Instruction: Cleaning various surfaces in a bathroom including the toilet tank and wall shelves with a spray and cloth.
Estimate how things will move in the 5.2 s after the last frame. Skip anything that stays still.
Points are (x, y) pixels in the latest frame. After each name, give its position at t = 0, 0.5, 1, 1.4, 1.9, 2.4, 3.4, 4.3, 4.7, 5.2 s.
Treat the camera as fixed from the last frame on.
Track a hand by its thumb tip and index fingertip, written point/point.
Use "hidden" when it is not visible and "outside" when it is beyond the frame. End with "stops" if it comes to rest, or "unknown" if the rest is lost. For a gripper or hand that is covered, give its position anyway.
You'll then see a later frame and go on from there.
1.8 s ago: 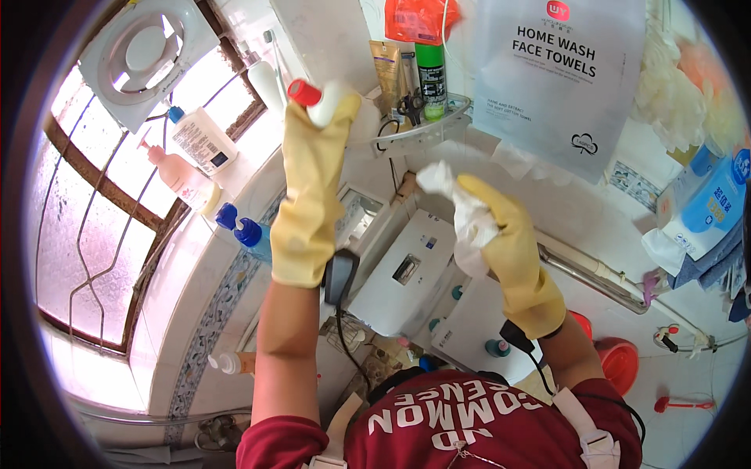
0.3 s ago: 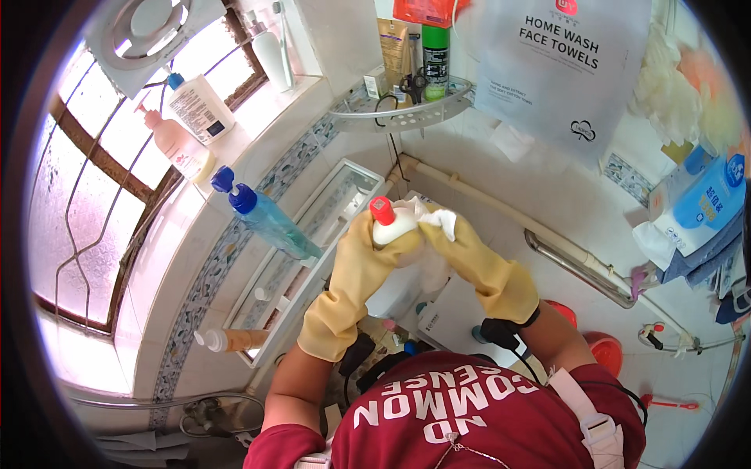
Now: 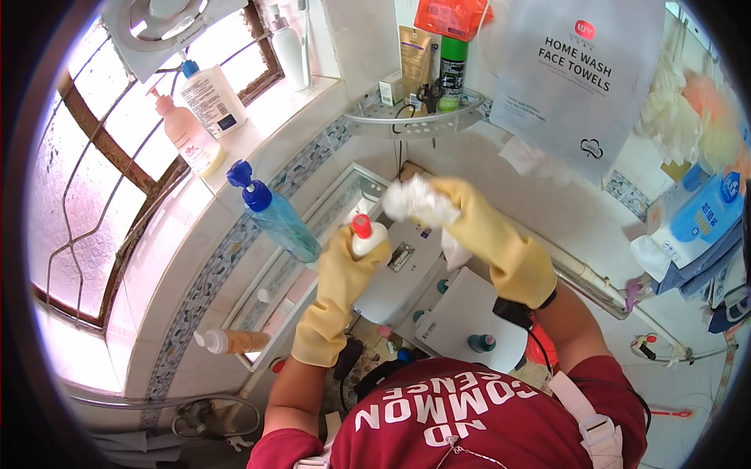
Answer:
white bottle with red cap: (368, 242) (376, 249) (380, 253) (379, 255) (380, 255) (377, 255) (369, 257) stops
white wiping cloth: (422, 206) (353, 113) (371, 98) (373, 122) (360, 110) (390, 73) (417, 144) (476, 150) (456, 135) (470, 120)
left hand: (387, 245)/(367, 227) (388, 259)/(376, 243) (389, 261)/(378, 246) (387, 262)/(378, 249) (387, 264)/(378, 245) (386, 263)/(374, 245) (380, 263)/(371, 248) stops
right hand: (427, 201)/(413, 197) (363, 126)/(373, 111) (371, 114)/(380, 104) (383, 127)/(389, 121) (370, 136)/(379, 119) (378, 81)/(394, 74) (436, 155)/(415, 127) (490, 156)/(486, 126) (463, 137)/(459, 122) (479, 134)/(475, 119)

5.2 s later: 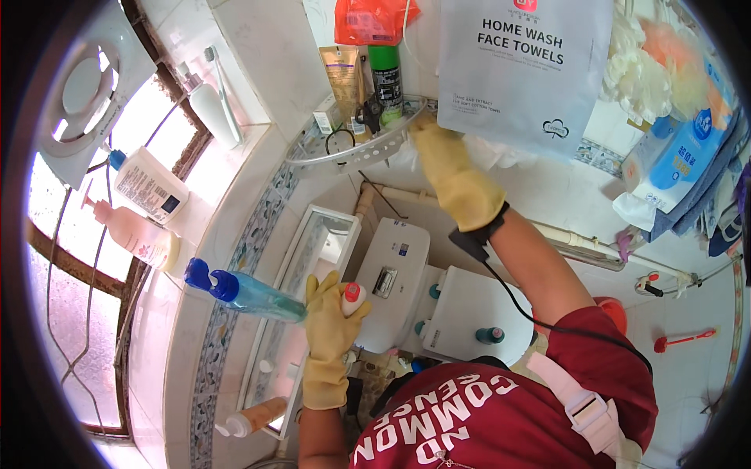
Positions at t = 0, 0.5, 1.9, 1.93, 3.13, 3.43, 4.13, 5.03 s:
white bottle with red cap: (352, 300) (351, 303) (359, 297) (356, 301) (361, 300) (359, 299) (350, 298) (293, 118)
white wiping cloth: (413, 127) (414, 148) (294, 134) (294, 141) (266, 35) outside (383, 153) (449, 218)
left hand: (367, 307)/(348, 293) (365, 307)/(345, 293) (371, 304)/(355, 288) (371, 305)/(354, 290) (379, 304)/(360, 285) (372, 305)/(354, 292) (366, 302)/(344, 283) (314, 116)/(282, 120)
right hand: (425, 138)/(417, 124) (425, 151)/(431, 125) (307, 116)/(304, 101) (306, 116)/(304, 100) (287, 39)/(274, 20) (245, 30)/outside (380, 130)/(364, 110) (454, 213)/(441, 188)

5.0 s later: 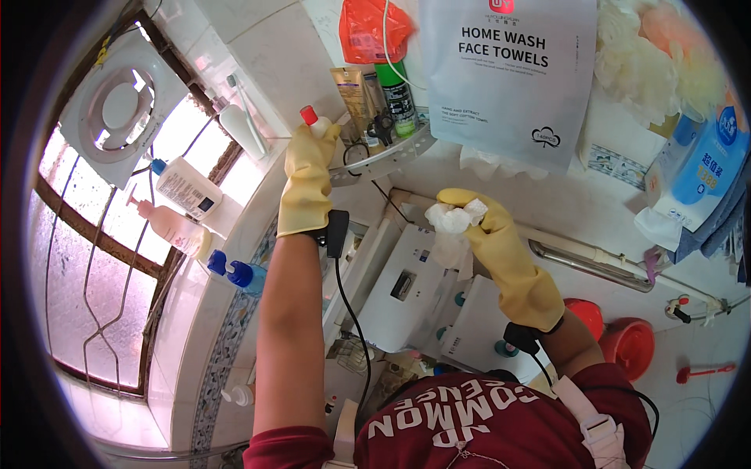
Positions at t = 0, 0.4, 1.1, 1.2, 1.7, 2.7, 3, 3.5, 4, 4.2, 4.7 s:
white wiping cloth: (453, 227) (392, 175) (411, 177) (410, 174) (375, 156) (418, 150) (451, 225) (560, 253) (575, 161) (573, 160) (569, 171)
left hand: (338, 127)/(311, 130) (328, 164)/(325, 155) (334, 179)/(340, 163) (338, 179)/(342, 166) (339, 180)/(342, 168) (342, 178)/(342, 168) (343, 175)/(343, 170) (341, 177)/(337, 164) (341, 178)/(337, 162) (332, 183)/(328, 168) (341, 182)/(338, 162)
right hand: (458, 222)/(446, 198) (406, 176)/(395, 152) (411, 177)/(409, 168) (414, 169)/(413, 161) (397, 148)/(392, 138) (427, 171)/(423, 161) (463, 221)/(456, 201) (565, 247)/(570, 223) (582, 163)/(579, 152) (586, 157)/(584, 144) (584, 169)/(577, 157)

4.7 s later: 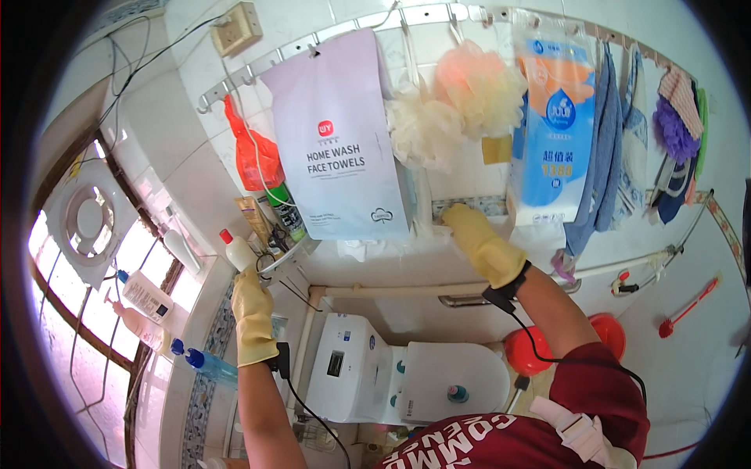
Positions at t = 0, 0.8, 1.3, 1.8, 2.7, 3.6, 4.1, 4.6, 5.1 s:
white wiping cloth: (441, 227) (410, 299) (351, 258) (316, 234) (358, 296) (361, 313) (303, 328) (255, 345) (265, 321)
left hand: (260, 286)/(255, 270) (263, 288)/(256, 267) (267, 291)/(259, 271) (268, 289)/(259, 274) (263, 291)/(255, 269) (162, 452)/(149, 438) (142, 453)/(142, 456) stops
right hand: (453, 221)/(445, 213) (417, 295)/(397, 285) (351, 262)/(348, 250) (333, 253)/(321, 234) (359, 299)/(350, 282) (363, 303)/(350, 289) (309, 323)/(293, 308) (245, 338)/(250, 342) (252, 321)/(258, 318)

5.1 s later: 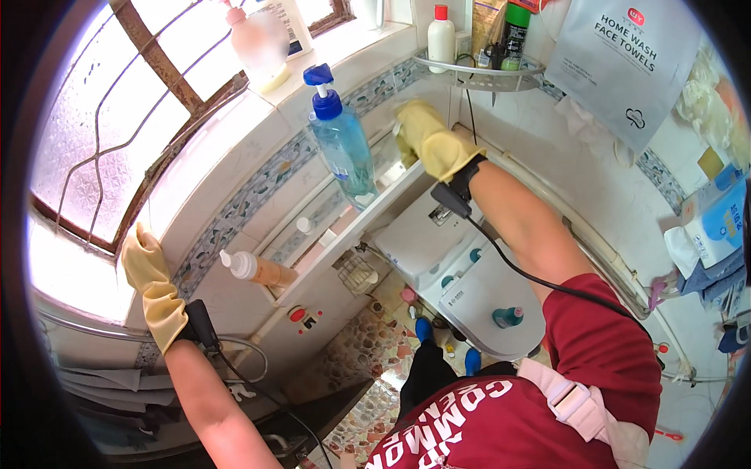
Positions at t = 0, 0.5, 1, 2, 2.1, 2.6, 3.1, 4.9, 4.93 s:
white wiping cloth: (399, 127) (390, 103) (399, 108) (357, 72) (346, 84) (401, 138) (254, 158) (309, 225) (310, 237)
left hand: (138, 224)/(138, 229) (133, 240)/(132, 243) (135, 234)/(135, 237) (138, 231)/(141, 247) (138, 228)/(141, 243) (139, 224)/(143, 237) (140, 227)/(143, 240) (317, 261)/(266, 203) (339, 267)/(287, 202)
right hand: (386, 119)/(390, 121) (394, 109)/(398, 107) (407, 116)/(408, 111) (367, 80)/(359, 58) (346, 88)/(338, 63) (400, 140)/(391, 126) (275, 158)/(263, 146) (292, 253)/(283, 239) (293, 266)/(277, 246)

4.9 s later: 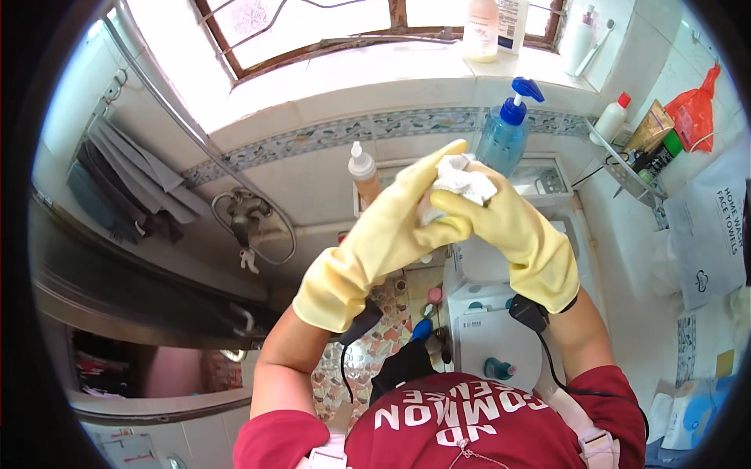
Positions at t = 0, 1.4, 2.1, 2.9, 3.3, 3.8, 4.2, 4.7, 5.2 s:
white wiping cloth: (460, 182) (249, 96) (278, 100) (366, 226) (458, 210) (440, 211) (402, 209) (349, 228) (333, 218)
left hand: (459, 219)/(465, 146) (267, 103)/(258, 88) (276, 119)/(270, 95) (374, 228)/(373, 222) (453, 213)/(449, 209) (433, 210)/(430, 204) (394, 215)/(394, 206) (344, 232)/(346, 219) (390, 211)/(390, 214)
right hand: (433, 191)/(428, 169) (524, 372)/(521, 359) (458, 399)/(463, 386) (455, 431)/(462, 421) (461, 424)/(466, 416) (451, 405)/(457, 396) (448, 394)/(453, 384) (447, 398)/(450, 387) (436, 393)/(441, 381)

